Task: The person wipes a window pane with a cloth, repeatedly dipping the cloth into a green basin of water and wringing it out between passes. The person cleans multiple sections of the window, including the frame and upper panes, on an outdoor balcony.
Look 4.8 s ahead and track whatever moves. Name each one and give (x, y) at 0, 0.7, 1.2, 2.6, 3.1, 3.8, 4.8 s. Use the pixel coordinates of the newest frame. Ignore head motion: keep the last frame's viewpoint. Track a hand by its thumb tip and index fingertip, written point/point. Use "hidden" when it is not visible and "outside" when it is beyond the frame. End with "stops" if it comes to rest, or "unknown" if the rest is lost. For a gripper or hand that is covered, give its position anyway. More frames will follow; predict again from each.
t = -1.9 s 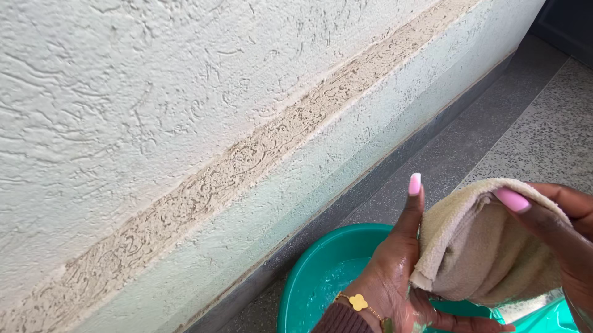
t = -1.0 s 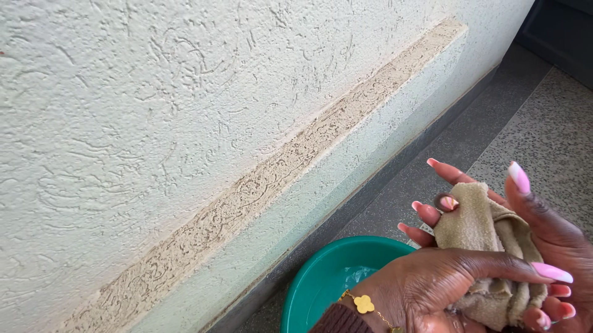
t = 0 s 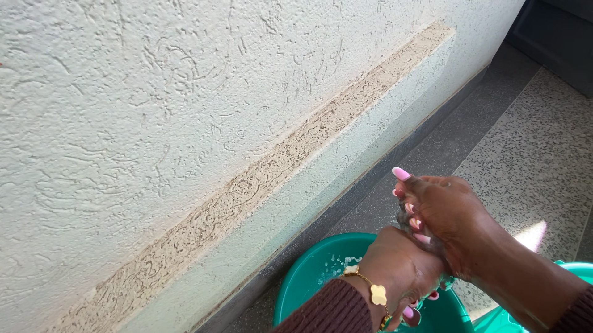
beige cleaning cloth: (419, 242) (445, 186) outside hidden hidden hidden hidden
left hand: (454, 268)/(440, 277) (468, 229)/(421, 211) outside unknown
right hand: (402, 177)/(397, 197) (436, 117)/(410, 147) outside unknown

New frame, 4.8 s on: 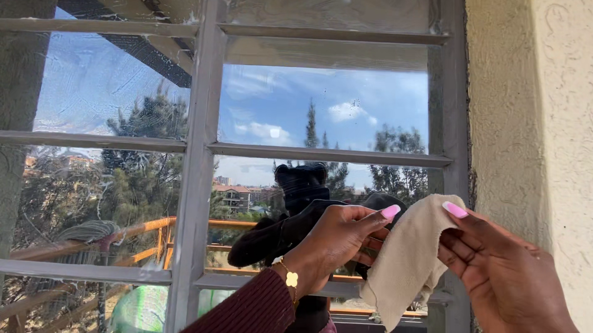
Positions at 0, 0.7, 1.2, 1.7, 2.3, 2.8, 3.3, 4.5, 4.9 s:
beige cleaning cloth: (411, 254) (380, 228) (349, 198) (323, 217) (387, 226) (374, 211) (334, 215) (354, 267) (273, 272)
left hand: (387, 215)/(391, 228) (359, 227)/(350, 228) (292, 218)/(289, 180) (313, 296)/(330, 239) (336, 297)/(353, 234) (311, 300)/(324, 231) (309, 311)/(326, 234) outside/(319, 273) outside/(271, 275)
right hand: (463, 210)/(447, 217) (378, 238)/(382, 217) (320, 216)/(328, 186) (305, 258)/(307, 216) (357, 243)/(374, 218) (336, 216)/(355, 190) (313, 244)/(322, 204) (309, 279)/(327, 247) (261, 310)/(258, 275)

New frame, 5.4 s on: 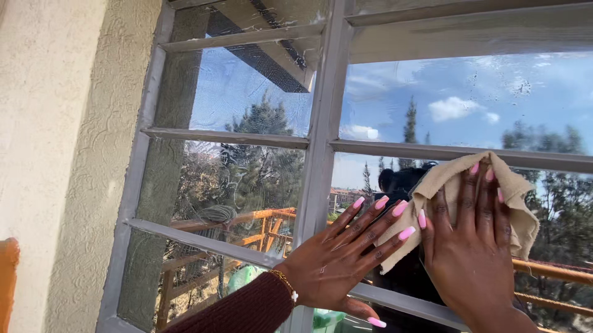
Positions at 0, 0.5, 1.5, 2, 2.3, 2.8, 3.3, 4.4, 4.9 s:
beige cleaning cloth: (468, 203) (370, 223) (352, 178) (348, 230) (366, 256) (435, 288) (562, 315) (506, 252) (502, 261)
left hand: (382, 325)/(407, 229) (339, 316)/(361, 222) (333, 316)/(348, 220) outside/(353, 257) outside/(381, 270) outside/(440, 299) outside/(538, 327) outside/(508, 276) (507, 283)/(460, 187)
right hand: (426, 221)/(440, 183) (374, 258)/(365, 235) (347, 232)/(338, 201) (337, 281)/(334, 249) (371, 300)/(367, 283) (424, 325)/(419, 282) outside/(573, 299) (487, 300)/(483, 286) (519, 220)/(496, 222)

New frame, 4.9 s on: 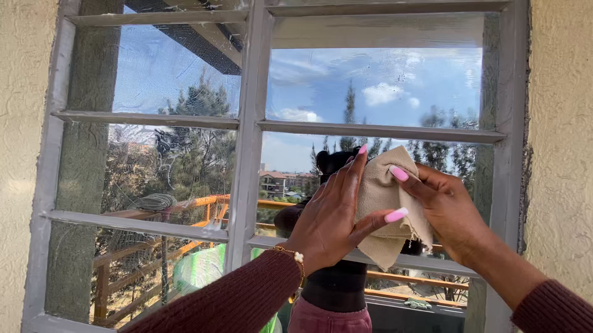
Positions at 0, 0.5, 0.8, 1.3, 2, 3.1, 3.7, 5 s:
beige cleaning cloth: (391, 205) (399, 224) (386, 231) (380, 282) (400, 302) (328, 289) (255, 280) (255, 269)
left hand: (392, 220)/(359, 148) (382, 201)/(371, 210) (380, 199)/(369, 199) (390, 257)/(386, 245) (369, 274)/(375, 261) outside/(278, 314) outside/(254, 313) outside/(225, 332)
right hand: (402, 171)/(388, 177) (422, 178)/(405, 178) (413, 206)/(403, 196) (362, 316)/(366, 274) (353, 321)/(370, 282) (342, 320)/(313, 297) (248, 308)/(215, 280) (260, 293)/(226, 266)

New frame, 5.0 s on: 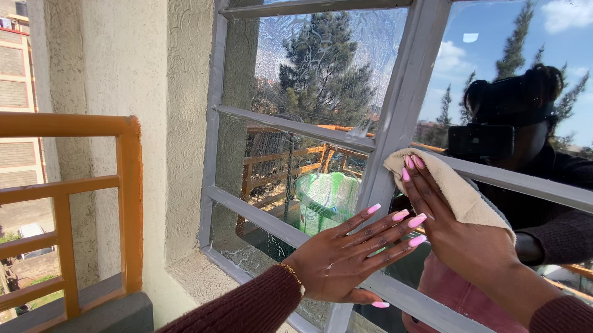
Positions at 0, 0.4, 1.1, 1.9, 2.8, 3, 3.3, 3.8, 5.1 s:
beige cleaning cloth: (447, 192) (449, 228) (456, 244) (439, 271) outside outside outside outside outside
left hand: (386, 308)/(415, 241) (387, 317)/(418, 249) (406, 325)/(435, 245) outside/(460, 275) outside outside outside outside outside
right hand: (446, 219)/(410, 180) (455, 261)/(415, 225) (442, 290)/(429, 248) (425, 310)/(410, 280) outside outside outside outside outside

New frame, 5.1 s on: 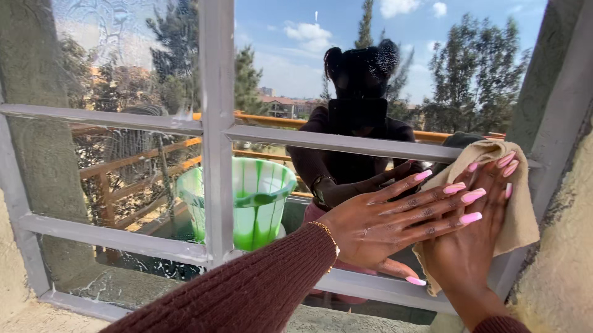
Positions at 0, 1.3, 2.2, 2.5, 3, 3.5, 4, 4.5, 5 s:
beige cleaning cloth: (486, 203) (384, 259) (394, 280) (349, 263) (336, 276) (293, 288) (321, 274) (257, 275) (228, 297)
left hand: (416, 292)/(466, 223) outside/(410, 297) outside/(336, 292) outside/(283, 289) outside/(257, 295) outside/(245, 305) outside/(245, 321) outside/(230, 327) outside/(226, 329)
right hand: (428, 204)/(474, 163) (358, 280)/(360, 238) (346, 265)/(388, 247) (325, 281)/(321, 240) (344, 299)/(304, 277) (291, 321)/(267, 303) (334, 296)/(296, 278) (253, 297)/(222, 264) (208, 330)/(193, 286)

